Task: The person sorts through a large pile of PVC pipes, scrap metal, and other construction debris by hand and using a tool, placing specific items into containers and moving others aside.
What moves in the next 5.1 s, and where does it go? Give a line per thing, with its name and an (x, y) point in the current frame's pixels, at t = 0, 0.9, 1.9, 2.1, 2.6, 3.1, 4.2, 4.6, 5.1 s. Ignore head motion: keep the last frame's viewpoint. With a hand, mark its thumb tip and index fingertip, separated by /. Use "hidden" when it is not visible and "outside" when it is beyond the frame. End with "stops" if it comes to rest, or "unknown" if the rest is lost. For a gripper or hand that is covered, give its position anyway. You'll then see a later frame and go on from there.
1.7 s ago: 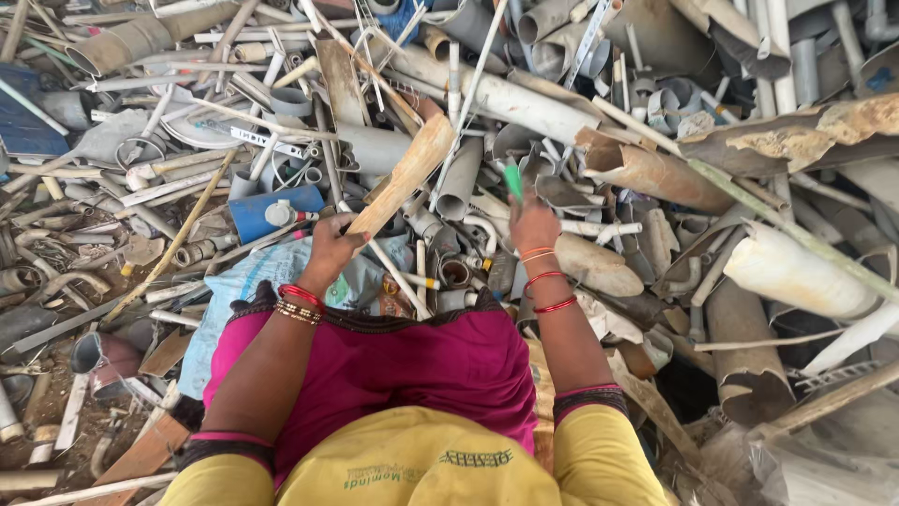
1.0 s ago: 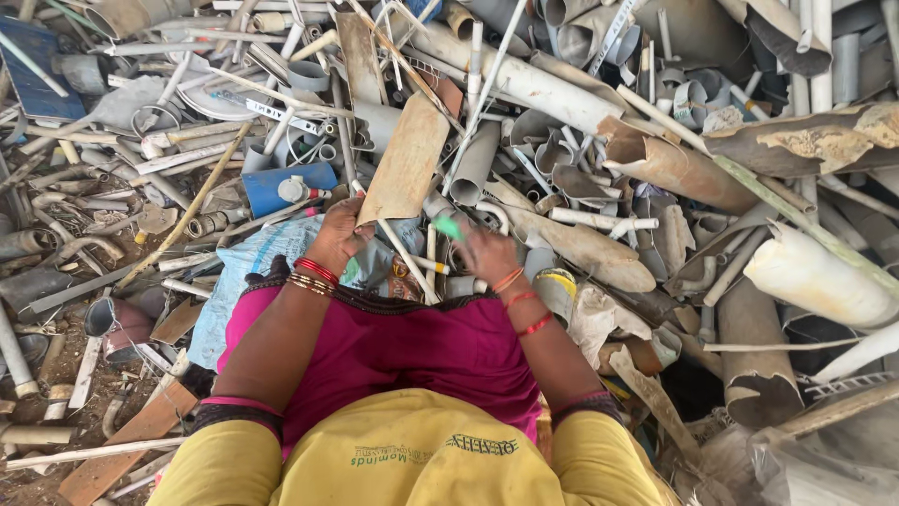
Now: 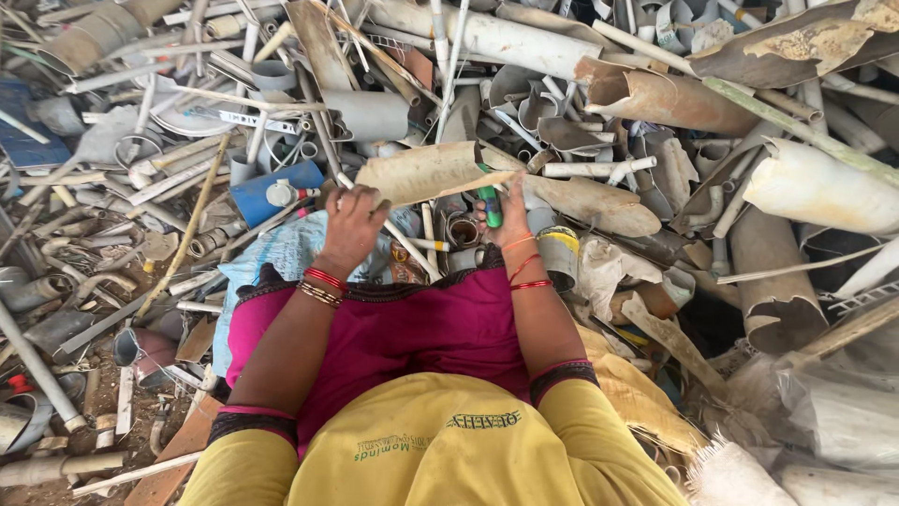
tan broken PVC pipe shard: (428, 173) (339, 196) (290, 169) (286, 171) (299, 182) (303, 177) (313, 178) (314, 177) (309, 172)
green-handled knife: (486, 186) (400, 208) (314, 214) (339, 207) (362, 232) (350, 208) (401, 225) (359, 201) (352, 186)
left hand: (379, 215)/(385, 203) (295, 192)/(338, 169) (244, 177)/(284, 149) (244, 176)/(281, 149) (302, 173)/(305, 163) (306, 173)/(308, 163) (320, 179)/(319, 168) (321, 182)/(320, 170) (318, 174)/(321, 156)
right hand: (529, 173)/(484, 188) (396, 239)/(397, 224) (351, 250)/(354, 221) (373, 240)/(383, 224) (385, 265)/(387, 237) (380, 249)/(383, 219) (409, 259)/(404, 230) (388, 251)/(391, 218) (384, 243)/(385, 205)

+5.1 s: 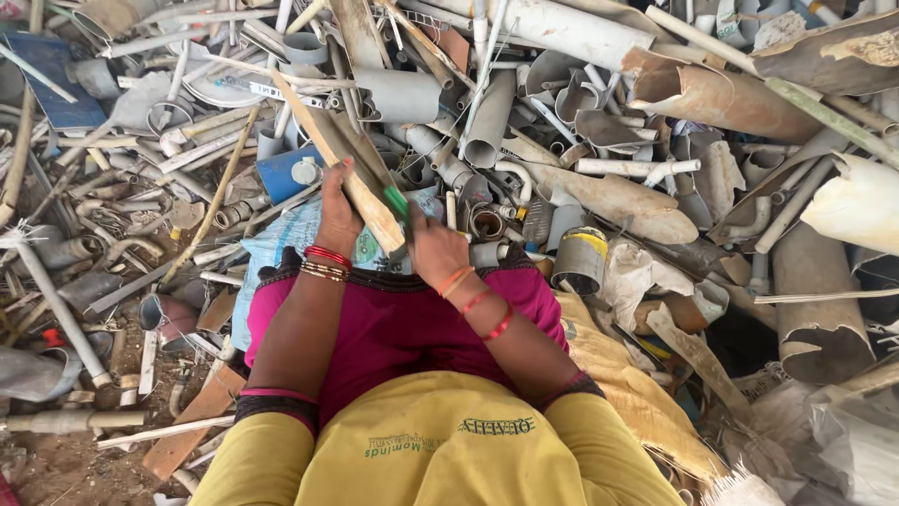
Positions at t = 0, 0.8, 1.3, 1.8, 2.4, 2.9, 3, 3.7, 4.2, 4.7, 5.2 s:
tan broken PVC pipe shard: (340, 162) (326, 174) (344, 164) (353, 178) (380, 184) (372, 185) (371, 173) (397, 150) (414, 157) (407, 180) (352, 158)
green-handled knife: (382, 179) (373, 197) (373, 179) (397, 181) (401, 184) (415, 180) (407, 170) (401, 184) (421, 168) (455, 190) (415, 176)
left hand: (349, 165)/(352, 145) (336, 178)/(329, 158) (357, 178)/(346, 152) (367, 186)/(350, 159) (396, 193)/(382, 173) (390, 190)/(385, 190) (389, 185)/(392, 192) (401, 177)/(416, 168) (423, 191)/(407, 172) (422, 188)/(418, 167) (390, 163)/(360, 147)
right hand: (412, 238)/(415, 199) (407, 249)/(404, 215) (409, 241)/(401, 192) (416, 226)/(422, 197) (425, 232)/(423, 196) (433, 221)/(436, 208) (426, 222)/(435, 200) (435, 219)/(429, 211) (451, 201)/(448, 194) (461, 191)/(449, 187) (439, 199)/(446, 191)

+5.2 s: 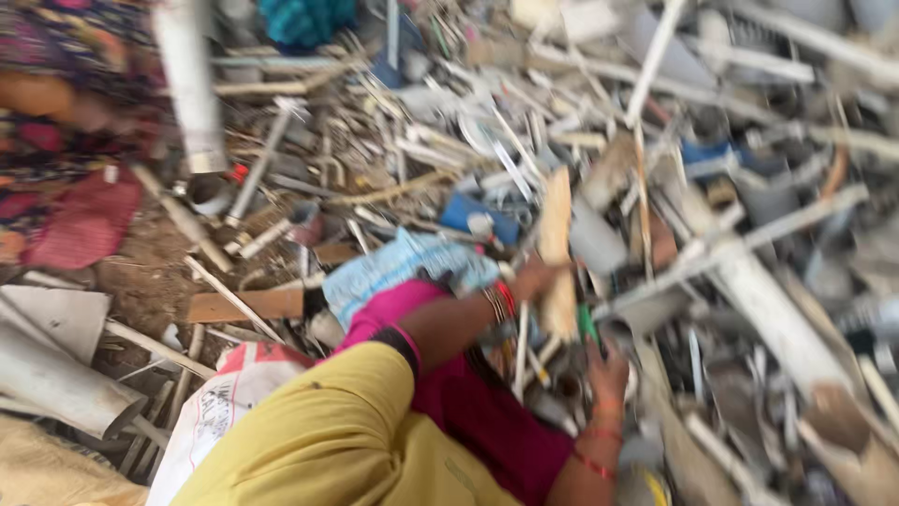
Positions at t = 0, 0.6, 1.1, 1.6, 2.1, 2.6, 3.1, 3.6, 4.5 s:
tan broken PVC pipe shard: (556, 253) (542, 275) (422, 233) outside hidden hidden hidden hidden hidden
green-handled knife: (583, 302) (676, 337) (625, 343) (583, 348) (732, 453) (641, 371) (563, 267) (581, 269) (567, 265)
left hand: (583, 280)/(566, 250) (524, 277)/(534, 251) (431, 256)/(425, 248) (67, 355)/(25, 361) (492, 257)/(477, 220) (610, 354)/(605, 352) (573, 276)/(569, 269) (588, 279)/(586, 274) (572, 280)/(572, 272)
right hand: (588, 336)/(595, 334) (627, 362)/(638, 363) (612, 363)/(611, 370) (580, 345)/(585, 351) (690, 432)/(685, 432) (621, 387)/(616, 385) (676, 472)/(697, 481) outside (659, 451)/(676, 448)

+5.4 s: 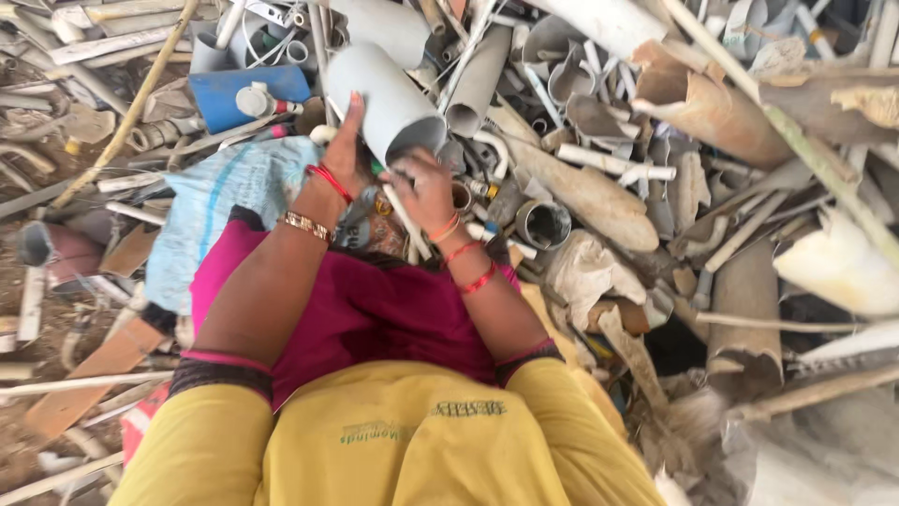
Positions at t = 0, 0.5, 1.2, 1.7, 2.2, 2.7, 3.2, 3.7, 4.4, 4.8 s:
green-handled knife: hidden hidden (424, 151) (378, 169) (362, 159) (373, 146) (384, 151) (385, 154) (420, 99) (428, 102)
short light grey PVC pipe section with blue stripe: (385, 104) (413, 153) (460, 223) (214, 68) (307, 89) (311, 87) (344, 89) (346, 100) (404, 112) (411, 128)
left hand: (350, 89)/(387, 91) (382, 146)/(401, 147) (444, 247)/(421, 182) (210, 58)/(236, 58) (297, 77)/(296, 75) (290, 60)/(314, 72) (336, 69)/(345, 66) (351, 77)/(339, 73) (378, 97)/(336, 64) (385, 119)/(375, 89)
right hand: (393, 166)/(393, 166) (413, 165)/(398, 153) (424, 166)/(421, 165) (416, 192)/(420, 179) (373, 191)/(375, 175) (383, 174)/(386, 159) (403, 173)/(399, 172) (399, 169)/(401, 168) (447, 149)/(446, 160) (458, 150)/(453, 160)

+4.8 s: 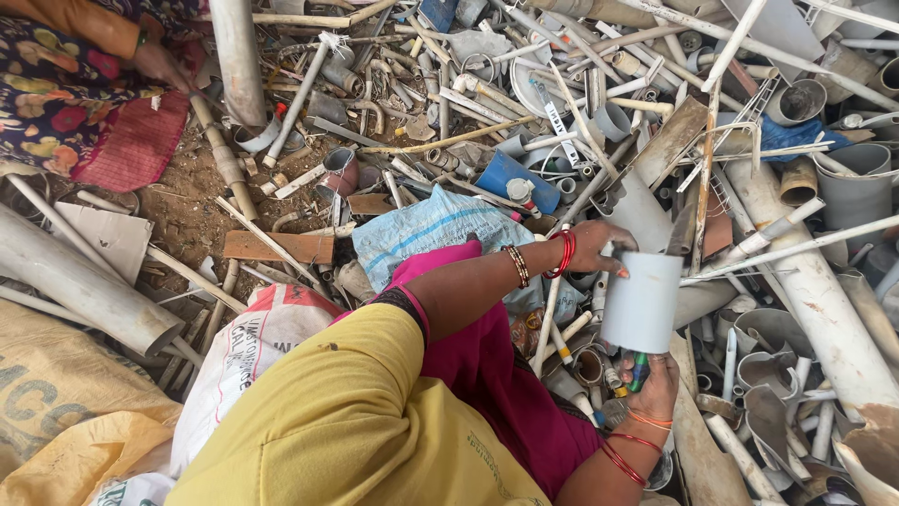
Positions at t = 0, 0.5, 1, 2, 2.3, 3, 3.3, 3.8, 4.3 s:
green-handled knife: (660, 295) (664, 294) (621, 280) (641, 283) (625, 288) (612, 286) (611, 284) (595, 273) (652, 274)
short light grey PVC pipe section with blue stripe: (642, 302) (590, 217) (608, 246) (601, 243) (593, 239) (601, 245) (591, 243) (599, 237) (614, 238)
left hand: (623, 278)/(631, 255) (595, 225)/(582, 214) (600, 258)/(598, 250) (595, 267)/(606, 255) (587, 260)/(601, 246) (585, 264)/(594, 251) (586, 253)/(595, 245) (583, 259)/(596, 248) (596, 257)/(610, 240)
right hand: (653, 345)/(639, 346) (639, 336)/(657, 339) (612, 309)/(634, 300) (620, 315)/(638, 308) (615, 320)/(628, 318) (613, 315)/(635, 301) (609, 317)/(632, 300) (608, 318)/(607, 310) (629, 319)/(634, 307)

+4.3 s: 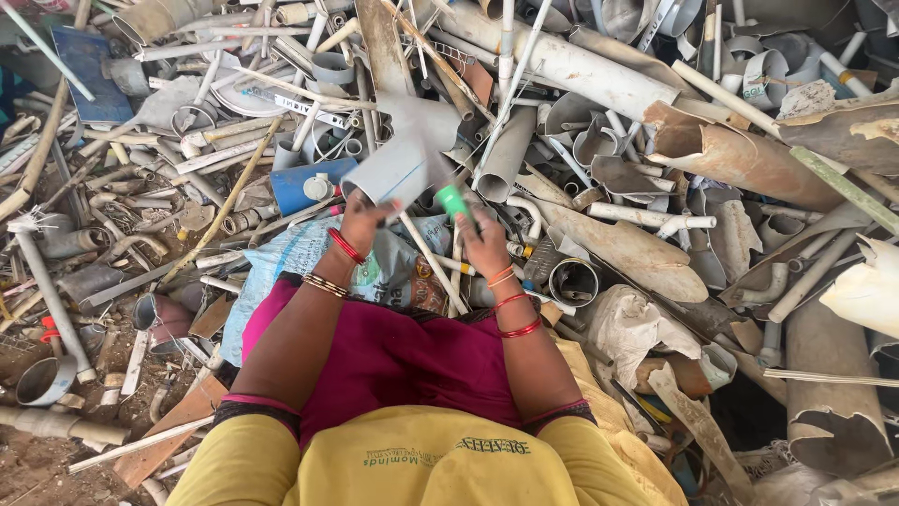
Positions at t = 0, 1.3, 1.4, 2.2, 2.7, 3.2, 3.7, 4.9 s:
green-handled knife: (438, 176) (487, 202) (499, 220) (487, 205) (469, 204) (448, 211) (454, 216) (439, 222)
short light grey PVC pipe section with blue stripe: (389, 176) (390, 148) (410, 155) (460, 169) (435, 171) (420, 169) (425, 176) (414, 176)
left hand: (392, 202)/(389, 180) (354, 147)/(352, 148) (377, 145)/(375, 148) (447, 149)/(452, 138) (431, 161)/(432, 157) (410, 165)/(415, 156) (414, 169)/(415, 163) (409, 173)/(409, 166)
right hand: (454, 222)/(454, 208) (510, 235)/(508, 242) (527, 241)/(523, 246) (496, 204)/(490, 214) (477, 218)/(482, 216) (468, 221)/(468, 221) (470, 219)/(462, 229) (454, 239)/(456, 229)

